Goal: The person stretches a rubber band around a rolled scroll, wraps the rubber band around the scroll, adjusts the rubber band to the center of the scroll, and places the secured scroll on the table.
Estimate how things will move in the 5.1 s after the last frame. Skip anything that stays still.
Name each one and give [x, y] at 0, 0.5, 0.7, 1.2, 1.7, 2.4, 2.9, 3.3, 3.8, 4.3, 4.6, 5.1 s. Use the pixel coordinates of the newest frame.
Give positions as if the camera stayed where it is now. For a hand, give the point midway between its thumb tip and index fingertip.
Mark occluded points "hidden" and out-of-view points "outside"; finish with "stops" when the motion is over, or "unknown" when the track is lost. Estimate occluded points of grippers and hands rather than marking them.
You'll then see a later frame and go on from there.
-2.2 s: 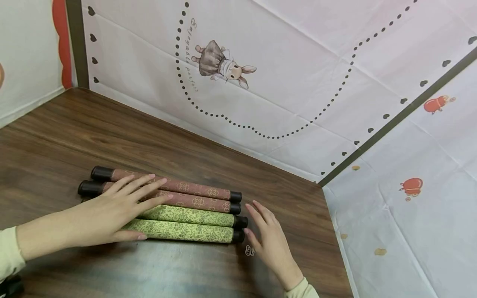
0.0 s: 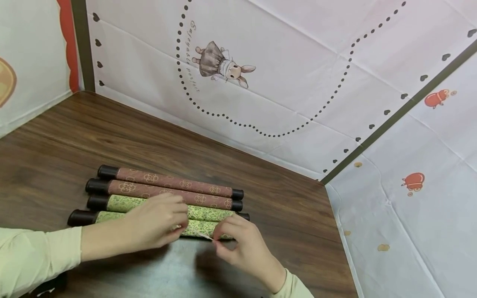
green patterned double-roll scroll: [165, 217] [165, 217] [165, 217] [165, 217] [165, 217] [165, 217] [165, 217] [165, 217] [163, 216] [159, 217] [150, 219] [146, 215]
pale rubber band: [205, 237] [195, 236] [190, 237] [191, 245] [186, 250] [174, 258] [192, 250] [181, 259] [196, 249] [218, 239] [231, 233] [238, 223]
left hand: [176, 228] [181, 234] [180, 235] [162, 237] [168, 260] [168, 247] [166, 260] [167, 250] [168, 226] [159, 219] [148, 221] [145, 215]
right hand: [206, 240] [187, 233] [184, 234] [188, 250] [183, 254] [167, 286] [184, 253] [172, 269] [184, 257] [205, 245] [217, 237] [222, 224]

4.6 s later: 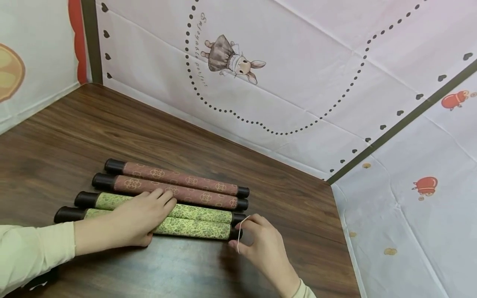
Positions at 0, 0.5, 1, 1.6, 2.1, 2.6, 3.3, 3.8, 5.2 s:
green patterned double-roll scroll: [157, 215] [153, 212] [159, 213] [158, 218] [148, 211] [147, 211] [147, 212] [154, 227] [151, 213]
pale rubber band: [239, 233] [246, 224] [247, 221] [228, 241] [228, 241] [224, 237] [221, 242] [228, 257] [226, 240]
left hand: [154, 217] [151, 211] [156, 208] [156, 208] [150, 204] [149, 203] [149, 207] [155, 216] [155, 206]
right hand: [223, 235] [228, 223] [231, 211] [243, 217] [239, 219] [225, 229] [214, 238] [228, 224] [207, 226]

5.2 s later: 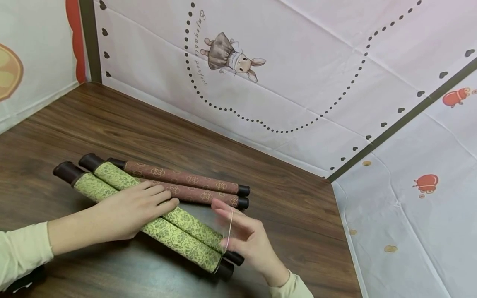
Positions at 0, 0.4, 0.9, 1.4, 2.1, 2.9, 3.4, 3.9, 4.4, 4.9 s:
green patterned double-roll scroll: [151, 212] [147, 207] [140, 201] [137, 197] [142, 200] [144, 208] stops
pale rubber band: [227, 239] [223, 229] [229, 222] [234, 222] [235, 222] [233, 238] [233, 237] [234, 235] [231, 237] [225, 234]
left hand: [156, 205] [154, 200] [146, 195] [141, 189] [143, 191] [146, 199] stops
right hand: [208, 224] [204, 226] [211, 216] [225, 209] [221, 212] [218, 214] [213, 225] [207, 239] [206, 243] [207, 237]

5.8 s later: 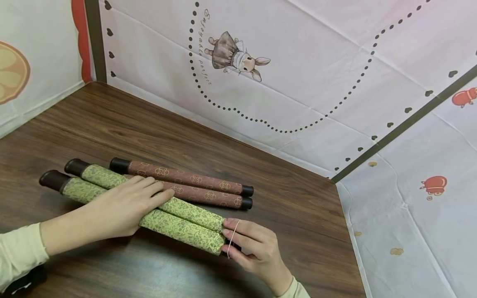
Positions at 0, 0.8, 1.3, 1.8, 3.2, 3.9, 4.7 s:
green patterned double-roll scroll: [150, 206] [149, 209] [147, 208] [147, 208] [148, 207] [153, 216] [157, 219]
pale rubber band: [232, 238] [227, 251] [229, 242] [230, 240] [227, 244] [232, 252] [227, 257]
left hand: [147, 198] [148, 202] [147, 200] [147, 202] [148, 200] [153, 209] [157, 209]
right hand: [213, 239] [218, 231] [226, 225] [227, 225] [221, 233] [228, 220] [215, 225]

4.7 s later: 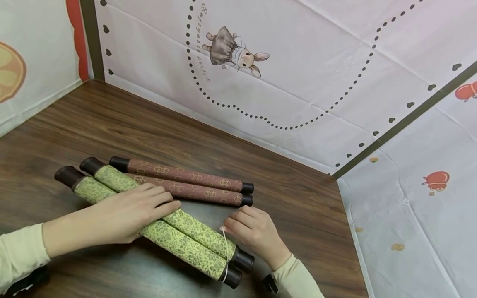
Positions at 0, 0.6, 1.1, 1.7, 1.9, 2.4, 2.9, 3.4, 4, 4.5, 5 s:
green patterned double-roll scroll: [157, 218] [150, 211] [147, 205] [145, 202] [145, 202] [144, 197] [144, 196] [146, 197] [144, 196] [147, 199] [151, 197]
pale rubber band: [227, 255] [222, 248] [220, 242] [220, 242] [220, 242] [220, 234] [221, 229] [222, 235] [219, 234] [221, 234] [224, 231]
left hand: [156, 207] [150, 201] [148, 197] [145, 195] [145, 194] [145, 191] [145, 192] [146, 193] [145, 193] [147, 196] [148, 195]
right hand: [214, 223] [216, 224] [225, 216] [225, 215] [224, 216] [218, 234] [212, 245] [215, 238] [209, 241] [202, 253] [201, 258]

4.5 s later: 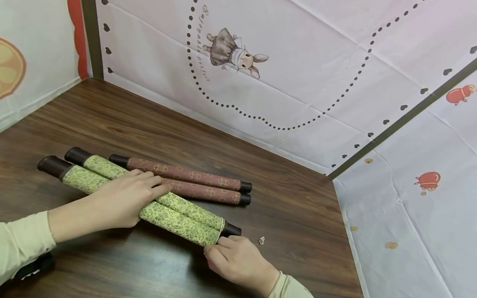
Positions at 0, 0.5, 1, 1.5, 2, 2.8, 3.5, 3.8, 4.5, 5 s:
green patterned double-roll scroll: [147, 197] [151, 195] [144, 195] [146, 195] [147, 188] [142, 189] [142, 189] [141, 189] [143, 192] [146, 198]
pale rubber band: [221, 231] [224, 228] [220, 229] [222, 227] [220, 224] [221, 213] [221, 212] [221, 213] [223, 216] [218, 228]
right hand: [202, 250] [201, 255] [200, 248] [197, 245] [190, 244] [205, 232] [208, 225] [209, 223] [206, 219] [198, 223]

